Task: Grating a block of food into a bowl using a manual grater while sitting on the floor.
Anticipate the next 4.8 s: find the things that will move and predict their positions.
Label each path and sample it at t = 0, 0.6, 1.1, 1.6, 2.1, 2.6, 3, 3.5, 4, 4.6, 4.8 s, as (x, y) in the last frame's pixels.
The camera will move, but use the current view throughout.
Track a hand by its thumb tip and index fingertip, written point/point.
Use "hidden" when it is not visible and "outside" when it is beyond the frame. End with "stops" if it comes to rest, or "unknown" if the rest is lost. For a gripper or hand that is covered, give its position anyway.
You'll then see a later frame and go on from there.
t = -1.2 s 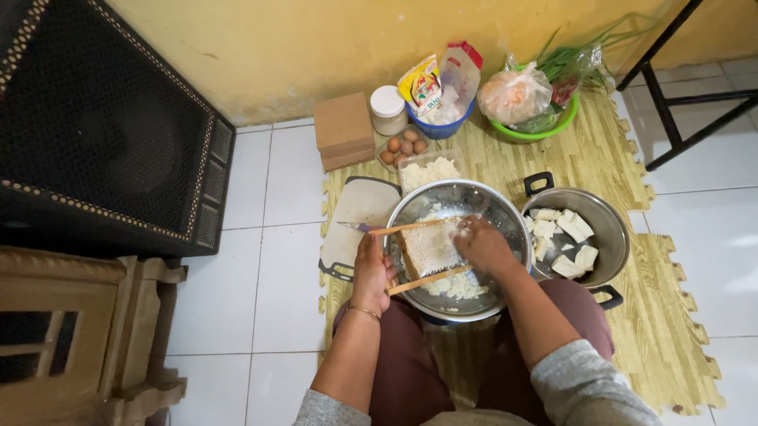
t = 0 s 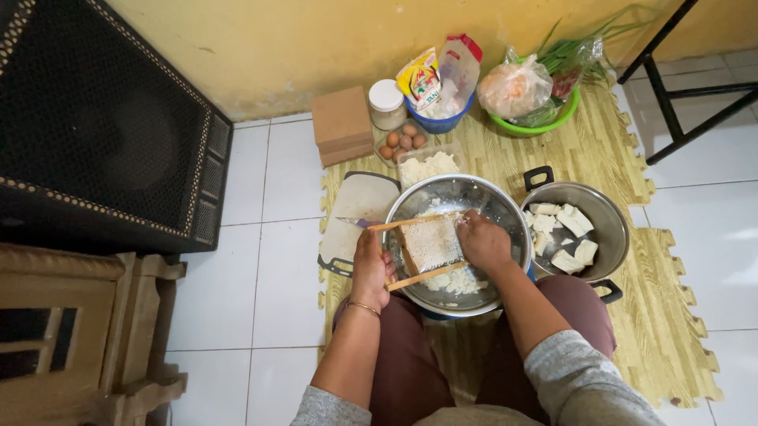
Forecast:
right hand: (461, 224)/(469, 221) (453, 234)/(458, 235) (446, 228)/(452, 228) (446, 224)/(457, 225) (439, 229)/(454, 233) (439, 236)/(447, 234) (462, 225)/(469, 221) (457, 225)/(469, 219) (458, 220)/(469, 224) (463, 218)/(474, 221) (427, 246)/(431, 241)

